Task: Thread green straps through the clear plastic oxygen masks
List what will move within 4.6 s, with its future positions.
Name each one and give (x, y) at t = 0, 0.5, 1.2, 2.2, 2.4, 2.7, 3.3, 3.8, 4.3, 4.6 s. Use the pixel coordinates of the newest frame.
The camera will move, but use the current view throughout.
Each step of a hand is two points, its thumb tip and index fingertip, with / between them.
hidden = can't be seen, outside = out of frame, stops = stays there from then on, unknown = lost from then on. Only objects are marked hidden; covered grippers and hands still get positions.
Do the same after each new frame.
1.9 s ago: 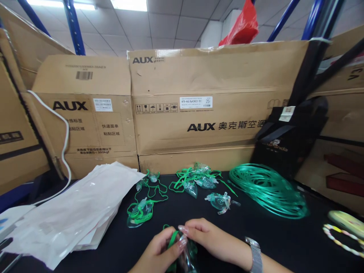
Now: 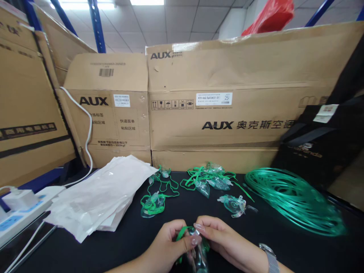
clear oxygen mask with green strap: (196, 249) (195, 248) (200, 251) (193, 251) (194, 246) (199, 246) (202, 256) (196, 251) (198, 249) (207, 260)
left hand: (201, 238)/(188, 243) (199, 234)/(192, 242) (193, 223)/(199, 238) (197, 228)/(197, 244) (192, 224)/(187, 235) (194, 225)/(190, 234) (198, 237)/(189, 244) (198, 232)/(185, 237) (196, 227)/(189, 237) (204, 242)/(200, 248)
right hand: (199, 226)/(199, 237) (195, 226)/(198, 238) (200, 227)/(204, 237) (200, 221)/(200, 236) (201, 217)/(197, 235) (202, 217)/(204, 235) (200, 228)/(202, 242) (200, 231)/(206, 241) (200, 224)/(203, 235) (207, 233)/(209, 241)

